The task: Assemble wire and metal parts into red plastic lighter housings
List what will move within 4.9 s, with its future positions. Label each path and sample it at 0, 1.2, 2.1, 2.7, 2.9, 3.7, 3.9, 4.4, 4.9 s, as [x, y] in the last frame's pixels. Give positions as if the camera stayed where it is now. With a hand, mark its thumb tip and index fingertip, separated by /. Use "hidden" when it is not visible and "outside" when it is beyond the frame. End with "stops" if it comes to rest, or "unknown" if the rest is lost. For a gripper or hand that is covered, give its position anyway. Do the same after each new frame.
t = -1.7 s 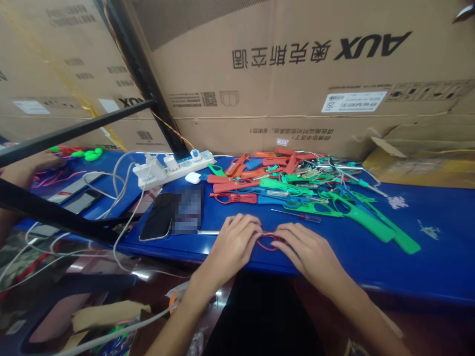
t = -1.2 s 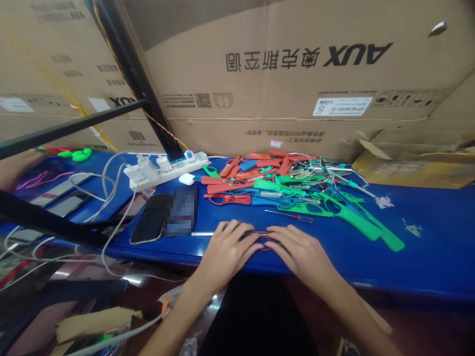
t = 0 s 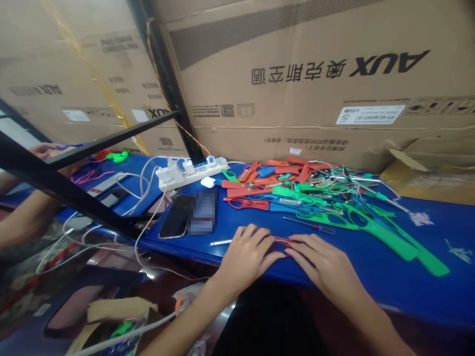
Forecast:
red lighter housing with metal tube and wire: [279, 243] [275, 242] [274, 242] [269, 238] [269, 239] [271, 238] stops
left hand: [283, 257]/[275, 243] [259, 237]/[261, 239] [263, 239]/[263, 240] [257, 238]/[263, 231] [256, 240]/[268, 232] [250, 240]/[268, 234] [252, 241]/[268, 234] [261, 245]/[271, 235] [264, 248]/[274, 237]
right hand: [293, 250]/[286, 247] [292, 248]/[286, 246] [290, 247]/[285, 246] [282, 243]/[276, 239] stops

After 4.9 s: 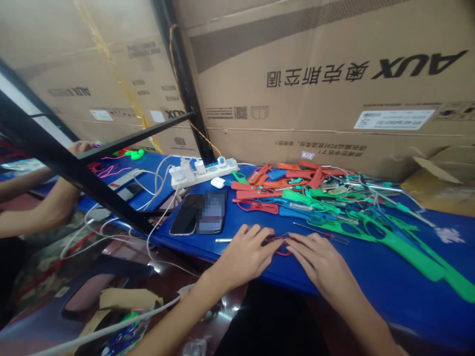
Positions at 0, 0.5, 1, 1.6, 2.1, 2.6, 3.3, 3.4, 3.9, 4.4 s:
left hand: [272, 252]/[283, 241] [272, 251]/[283, 241] [275, 238]/[274, 236] [278, 237]/[279, 239] [279, 238]/[281, 237] [278, 233]/[277, 223] [268, 228]/[271, 228] [272, 228]/[271, 230] [274, 232]/[274, 235] [274, 235]/[274, 239]
right hand: [294, 248]/[283, 242] [292, 245]/[283, 240] [291, 245]/[283, 240] [293, 248]/[282, 240] [294, 249]/[284, 241] [287, 242]/[283, 237] [286, 243]/[286, 240] [286, 244]/[287, 240] [289, 246]/[283, 237] [289, 246]/[282, 240]

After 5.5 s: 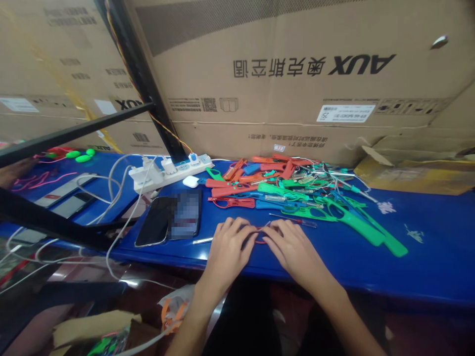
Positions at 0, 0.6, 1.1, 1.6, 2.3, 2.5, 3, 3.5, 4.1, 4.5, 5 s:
left hand: [255, 234]/[257, 233] [253, 234]/[257, 231] [255, 233]/[256, 232] [255, 233]/[255, 233] [255, 233]/[256, 233] [252, 230]/[254, 233] [247, 226]/[249, 225] [242, 175]/[236, 171] [235, 171]/[230, 166] [234, 171]/[230, 167] [229, 157]/[228, 157]
right hand: [266, 238]/[262, 232] [266, 240]/[260, 233] [267, 238]/[262, 232] [267, 235]/[268, 231] [268, 235]/[266, 230] [267, 237]/[265, 230] [270, 235]/[267, 231] [340, 219]/[335, 211] [396, 200]/[394, 200] [388, 201]/[387, 204] [389, 190]/[393, 200]

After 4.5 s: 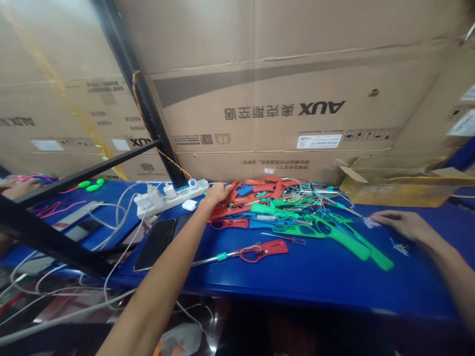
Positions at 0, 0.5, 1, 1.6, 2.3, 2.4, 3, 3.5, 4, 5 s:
clear lighter fuel tank: hidden [221, 179] [213, 235] [239, 258] [242, 263] [242, 261] [242, 261] [258, 253] [285, 241] [267, 251]
left hand: [230, 193]/[226, 189] [225, 181]/[224, 181] [205, 235]/[219, 229] [236, 260]/[244, 258] [239, 261]/[245, 259] [239, 261]/[246, 259] [237, 259]/[245, 257] [249, 252]/[254, 252] [254, 240]/[256, 240] [255, 254]/[259, 256]
right hand: [374, 216]/[373, 218] [373, 205]/[379, 215] unknown

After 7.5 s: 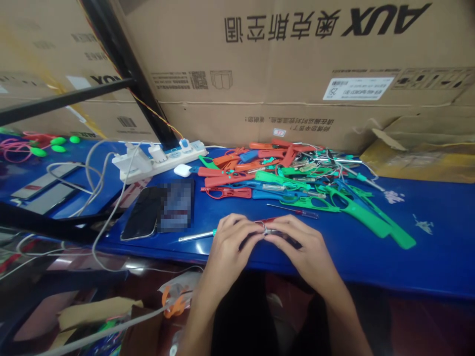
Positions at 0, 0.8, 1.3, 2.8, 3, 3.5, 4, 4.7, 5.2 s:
red lighter housing with metal tube and wire: [261, 226] [259, 230] [260, 234] [263, 242] [263, 243] [261, 240] [265, 240] stops
clear lighter fuel tank: [275, 232] [275, 233] [275, 234] [276, 234] [276, 235] [287, 232] [289, 231] [282, 227] [291, 232]
left hand: [263, 237]/[266, 233] [259, 233]/[263, 233] [260, 234]/[262, 235] [262, 237]/[266, 236] [263, 236]/[265, 235] [260, 251]/[259, 233] [259, 249]/[263, 235] [260, 239]/[261, 224] [267, 233]/[269, 237]
right hand: [268, 237]/[262, 231] [273, 236]/[264, 230] [273, 237]/[264, 232] [271, 238]/[263, 231] [270, 237]/[264, 230] [282, 234]/[278, 232] [289, 233]/[283, 233] [282, 233]/[274, 229] [291, 235]/[284, 233]

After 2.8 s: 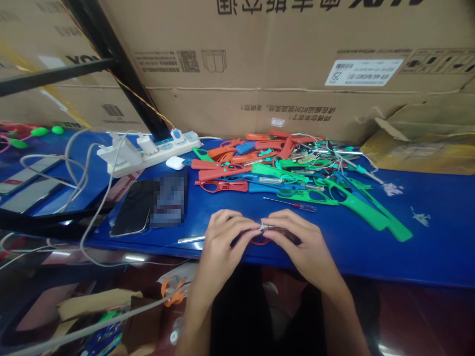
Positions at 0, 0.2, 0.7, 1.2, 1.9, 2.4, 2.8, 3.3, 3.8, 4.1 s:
red lighter housing with metal tube and wire: [258, 236] [259, 237] [257, 234] [261, 234] [260, 234] [263, 236] [263, 226] [260, 227] [258, 228] [256, 231]
clear lighter fuel tank: [272, 228] [272, 229] [283, 226] [285, 225] [278, 222] [288, 226] [338, 218] [331, 224] [336, 228] [336, 228]
small teal plastic piece: hidden hidden hidden hidden hidden hidden hidden hidden [271, 139] [257, 208]
left hand: [258, 232]/[262, 231] [259, 231]/[261, 229] [255, 246]/[255, 228] [254, 243]/[259, 229] [256, 234]/[257, 218] [262, 227]/[265, 232] [255, 219]/[262, 215] [277, 146]/[273, 147] [273, 129]/[272, 136] [250, 194]/[253, 195]
right hand: [267, 233]/[259, 226] [266, 232]/[259, 225] [278, 228]/[274, 226] [286, 227]/[279, 227] [279, 227]/[271, 223] [287, 229]/[280, 227] [342, 225]/[334, 218] [328, 229]/[322, 214] [283, 236]/[274, 210] [283, 234]/[271, 223]

